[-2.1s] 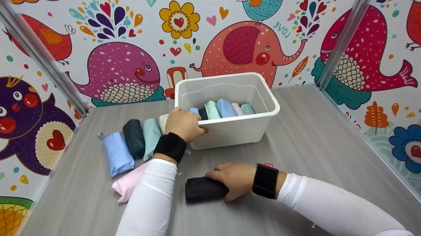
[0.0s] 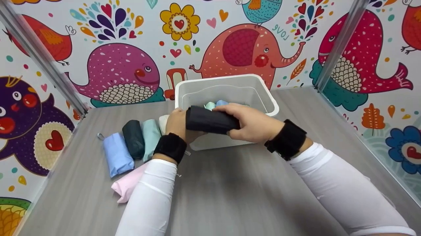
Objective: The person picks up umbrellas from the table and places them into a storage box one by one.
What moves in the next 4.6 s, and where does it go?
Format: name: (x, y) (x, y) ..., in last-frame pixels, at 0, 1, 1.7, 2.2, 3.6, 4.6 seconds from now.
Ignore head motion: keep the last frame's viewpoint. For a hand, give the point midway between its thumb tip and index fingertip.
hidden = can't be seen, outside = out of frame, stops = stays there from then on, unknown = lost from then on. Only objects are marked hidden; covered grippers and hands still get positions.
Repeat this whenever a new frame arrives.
black folded umbrella: (214, 121) (203, 95) (204, 107) (201, 110) (197, 112) hidden
left hand: (198, 121) (202, 131) stops
right hand: (220, 125) (208, 99) (208, 113) (205, 118) (205, 120) unknown

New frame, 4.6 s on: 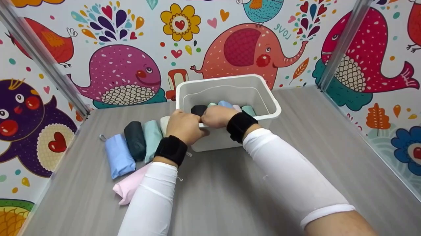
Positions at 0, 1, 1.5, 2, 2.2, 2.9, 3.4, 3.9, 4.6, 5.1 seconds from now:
pink folded umbrella: (132, 184) (132, 184) (132, 184) (132, 184) (132, 184) (132, 184) (139, 177) (141, 178) (143, 176) (151, 167)
left hand: (202, 133) (204, 133) (203, 133) (204, 132) (204, 128) (176, 144) (166, 165) (168, 167) (169, 166) (172, 157)

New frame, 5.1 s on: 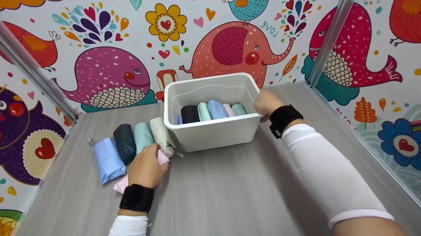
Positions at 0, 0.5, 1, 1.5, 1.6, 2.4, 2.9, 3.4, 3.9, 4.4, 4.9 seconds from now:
pink folded umbrella: (141, 170) (157, 153) (164, 157) (169, 163) (170, 163) (174, 140) (188, 116) (193, 102) (198, 106) (202, 103) (205, 101)
left hand: (163, 159) (162, 148) (164, 143) (163, 148) (163, 148) (162, 132) (174, 107) (185, 84) (195, 89) (200, 92) (201, 94)

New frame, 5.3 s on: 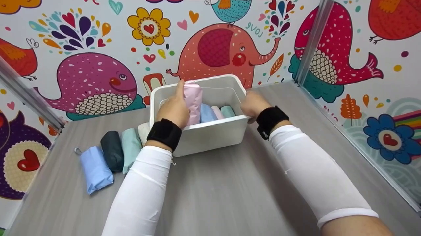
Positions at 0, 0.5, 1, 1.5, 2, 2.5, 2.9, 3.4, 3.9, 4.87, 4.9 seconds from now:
pink folded umbrella: (192, 105) (196, 108) (201, 110) stops
cream folded umbrella: (143, 132) (143, 132) (143, 132) (143, 132) (143, 132) (143, 132) (143, 132) (143, 132) (143, 132) (149, 140) (149, 140)

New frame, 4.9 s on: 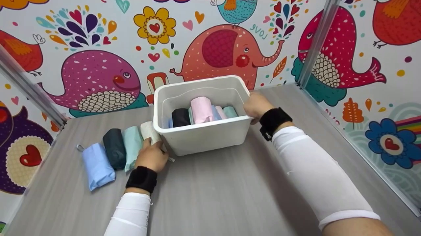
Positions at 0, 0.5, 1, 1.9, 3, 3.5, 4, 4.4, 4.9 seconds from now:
cream folded umbrella: (153, 138) (155, 142) (158, 154) (168, 164) (177, 171) (196, 165) (233, 133) (233, 101) (232, 87)
left hand: (164, 150) (165, 154) (168, 163) (163, 164) (166, 172) (181, 169) (200, 142) (205, 106) (216, 89)

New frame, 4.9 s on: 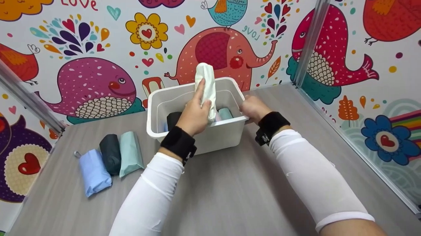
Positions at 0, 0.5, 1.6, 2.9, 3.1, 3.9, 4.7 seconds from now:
cream folded umbrella: (207, 93) (213, 95) (218, 107) (223, 111) (225, 111) stops
left hand: (207, 92) (217, 99) (224, 114) (224, 123) (224, 122) (224, 123) (222, 115)

